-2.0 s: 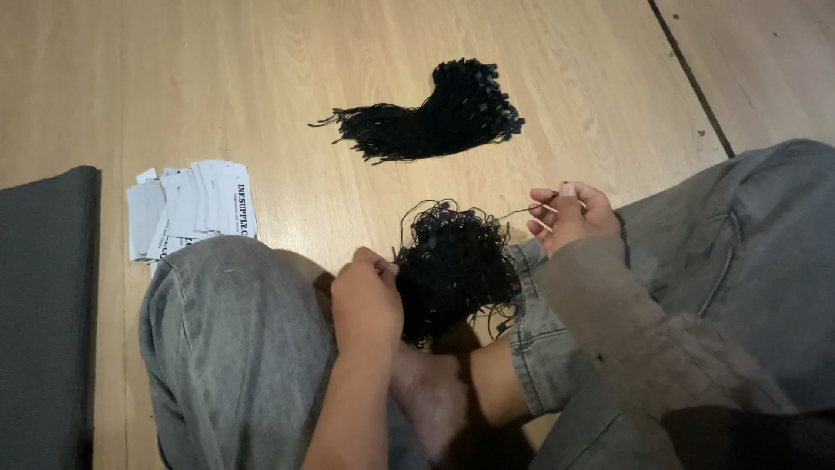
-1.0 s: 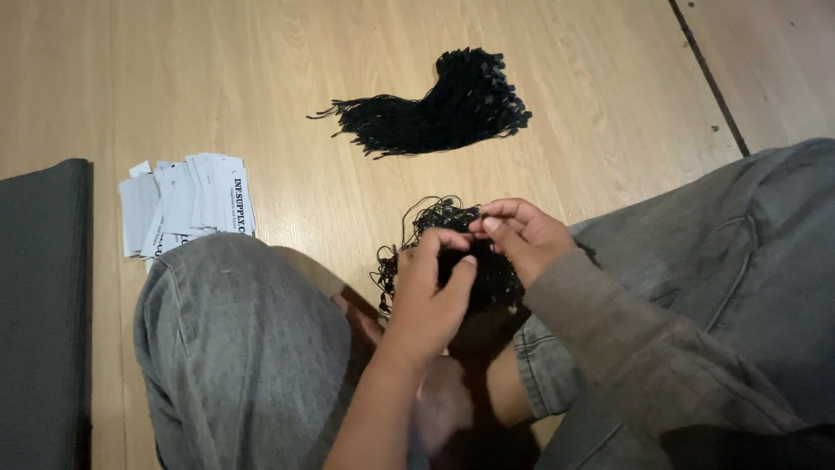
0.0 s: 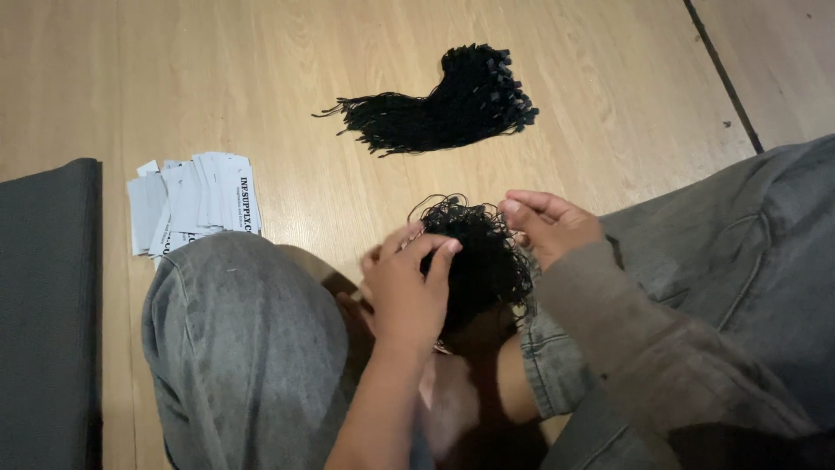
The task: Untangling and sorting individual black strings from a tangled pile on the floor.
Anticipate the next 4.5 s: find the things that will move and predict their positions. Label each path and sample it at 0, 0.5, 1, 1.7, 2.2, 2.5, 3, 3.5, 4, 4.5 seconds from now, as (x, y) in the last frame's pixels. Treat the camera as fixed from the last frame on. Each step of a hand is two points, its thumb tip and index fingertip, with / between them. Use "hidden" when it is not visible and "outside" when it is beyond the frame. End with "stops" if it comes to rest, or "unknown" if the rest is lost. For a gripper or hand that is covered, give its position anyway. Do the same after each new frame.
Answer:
black string: (485, 222) (477, 212) (452, 206) (450, 174) (440, 136) (439, 134) hidden hidden hidden hidden
left hand: (452, 245)/(456, 251) (384, 242)/(398, 242) (365, 227)/(371, 228) (374, 193)/(377, 192) (372, 153)/(360, 164) (371, 149)/(359, 161) (413, 203)/(402, 213) (408, 258)/(423, 250) (387, 270)/(406, 257) (406, 248)/(415, 236)
right hand: (504, 208)/(510, 197) (534, 188)/(541, 182) (527, 188)/(540, 182) (530, 165)/(532, 154) (516, 122)/(522, 122) (507, 121)/(514, 124) (513, 197)/(510, 188) (484, 241)/(487, 224) (485, 249)/(489, 232) (485, 249)/(486, 232)

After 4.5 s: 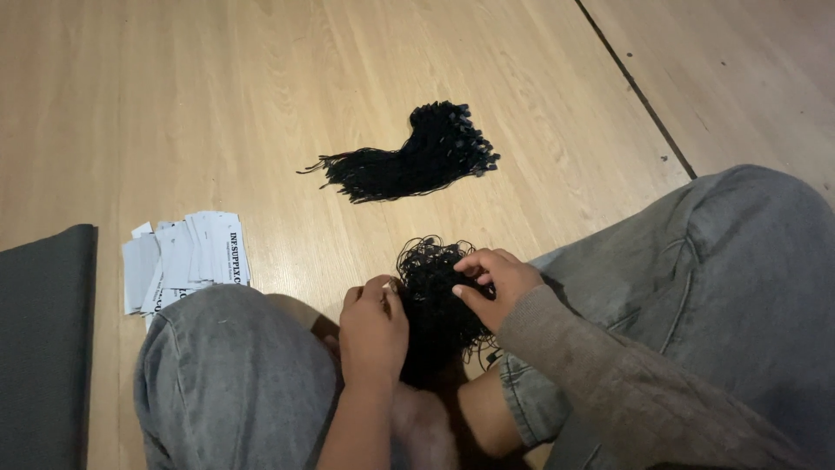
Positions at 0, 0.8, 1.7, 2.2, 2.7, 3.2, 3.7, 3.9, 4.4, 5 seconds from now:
black string: hidden hidden hidden (436, 295) (442, 284) (441, 286) (440, 284) (442, 283) (480, 242) (475, 258)
left hand: (385, 292)/(394, 279) (388, 338)/(400, 313) (397, 309)/(402, 299) (438, 308)/(433, 300) (437, 301)/(435, 281) (438, 296)/(433, 279) (437, 290)/(439, 283) (434, 290)/(440, 283) (390, 293)/(394, 296) (401, 310)/(383, 285)
right hand: (458, 288)/(458, 271) (458, 290)/(458, 273) (458, 286)/(458, 270) (441, 289)/(443, 278) (442, 293)/(446, 269) (445, 288)/(446, 274) (441, 291)/(446, 280) (446, 287)/(447, 279) (512, 234)/(504, 236) (501, 232)/(496, 236)

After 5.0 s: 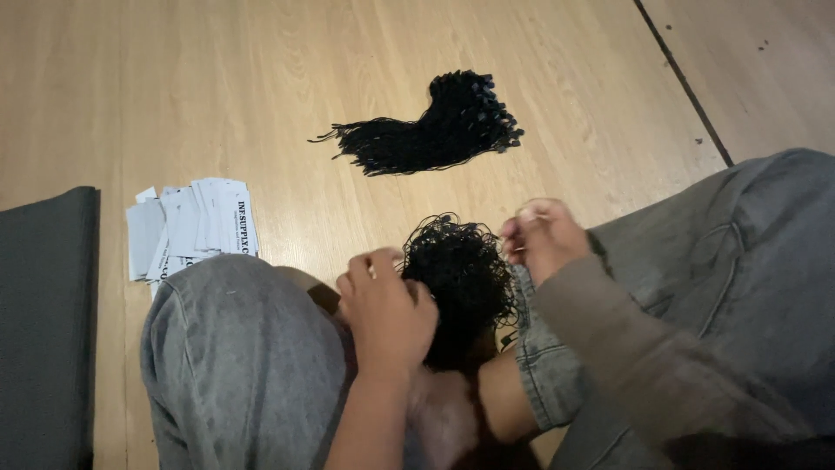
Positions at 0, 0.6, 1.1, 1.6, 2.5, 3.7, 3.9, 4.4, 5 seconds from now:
black string: (496, 238) (502, 237) (483, 234) (454, 227) (446, 183) hidden hidden hidden hidden
left hand: (416, 289)/(398, 262) (440, 259)/(454, 271) (386, 255)/(400, 268) (367, 251)/(375, 258) (376, 204)/(381, 210) (417, 202)/(396, 211) (429, 266)/(423, 253) (413, 246)/(424, 245) (420, 260)/(425, 248)
right hand: (526, 212)/(520, 215) (558, 201)/(550, 200) (552, 202)/(544, 199) (536, 209)/(538, 202) (517, 171)/(511, 161) (479, 194)/(481, 187) (458, 272)/(450, 250) (496, 232)/(481, 225) (455, 291)/(453, 279)

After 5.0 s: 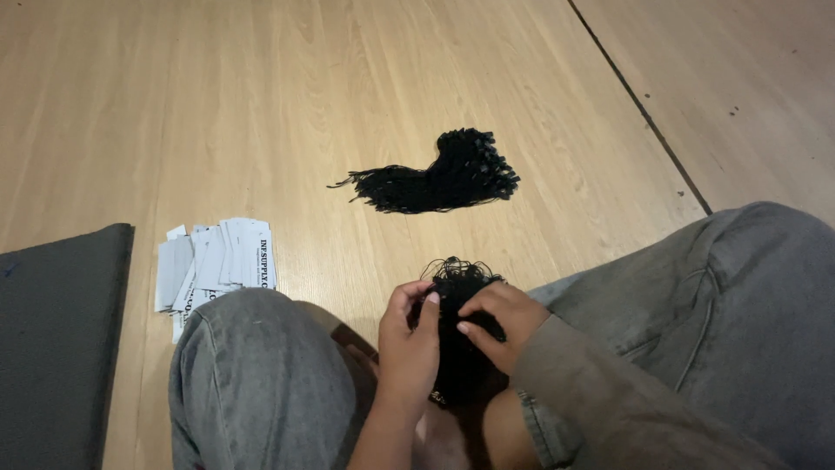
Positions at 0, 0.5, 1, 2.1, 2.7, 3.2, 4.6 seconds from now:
tangled pile of black strings: (461, 334) (473, 336) (473, 330) (446, 308) (461, 327) stops
black string: hidden (469, 302) (481, 300) (480, 296) (468, 274) (466, 276) (483, 267)
left hand: (432, 295)/(436, 284) (464, 307)/(469, 303) (457, 314)/(467, 303) (488, 324)/(486, 298) (387, 294)/(399, 297) (387, 297)/(391, 292) (388, 288)/(410, 309)
right hand: (463, 325)/(461, 314) (474, 308)/(473, 297) (491, 300)/(489, 284) (486, 300)/(487, 293) (530, 266)/(533, 260) (530, 267)/(530, 261) (550, 252)/(550, 243)

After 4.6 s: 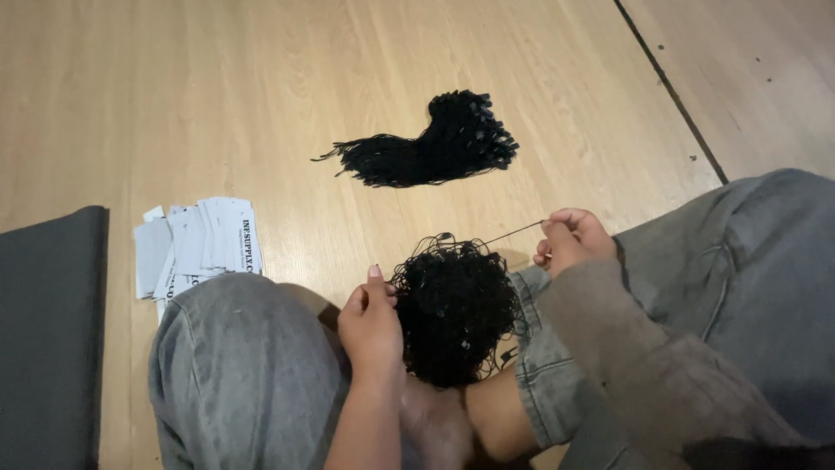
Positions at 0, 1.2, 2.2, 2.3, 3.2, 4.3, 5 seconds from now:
tangled pile of black strings: (453, 308) (450, 295) (465, 305) stops
black string: (475, 247) (447, 179) hidden hidden hidden hidden hidden
left hand: (372, 274)/(397, 295) (382, 190)/(375, 206) (447, 253)/(425, 256) (451, 278)/(438, 269) (447, 280)/(445, 272) (441, 279)/(453, 268) (455, 285)/(459, 276)
right hand: (548, 228)/(548, 219) (510, 165)/(521, 160) (517, 220)/(512, 205) (491, 241)/(492, 233) (478, 271)/(469, 260) (479, 271)/(480, 272) (466, 284)/(460, 279)

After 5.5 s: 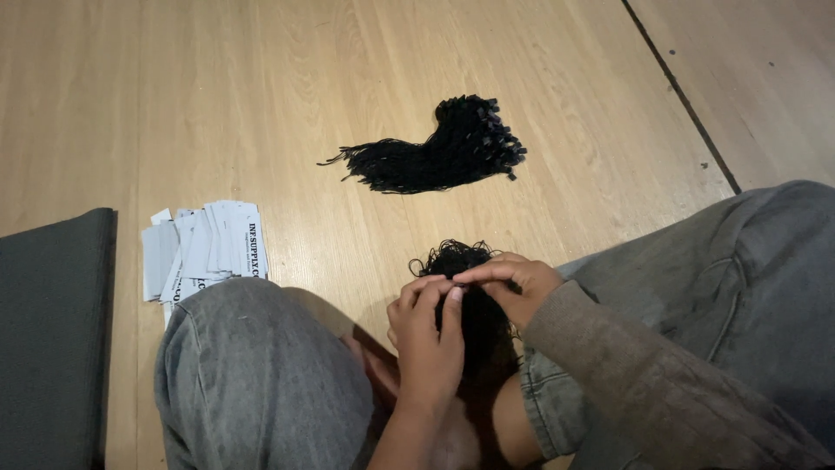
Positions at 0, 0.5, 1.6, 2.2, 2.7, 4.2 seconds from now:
tangled pile of black strings: (475, 313) (473, 315) (469, 306) (463, 309) (451, 311) (445, 297)
black string: (458, 283) (463, 285) (505, 249) (503, 251) (529, 246) (461, 226)
left hand: (455, 294)/(462, 288) (457, 295)/(467, 294) (444, 288)/(445, 289) (413, 279)/(422, 284) (373, 305)/(380, 288) (382, 238)/(396, 241)
right hand: (482, 282)/(458, 279) (470, 288)/(466, 281) (536, 228)/(534, 228) (565, 228)/(571, 222) (564, 232)/(569, 231) (542, 213)/(556, 214)

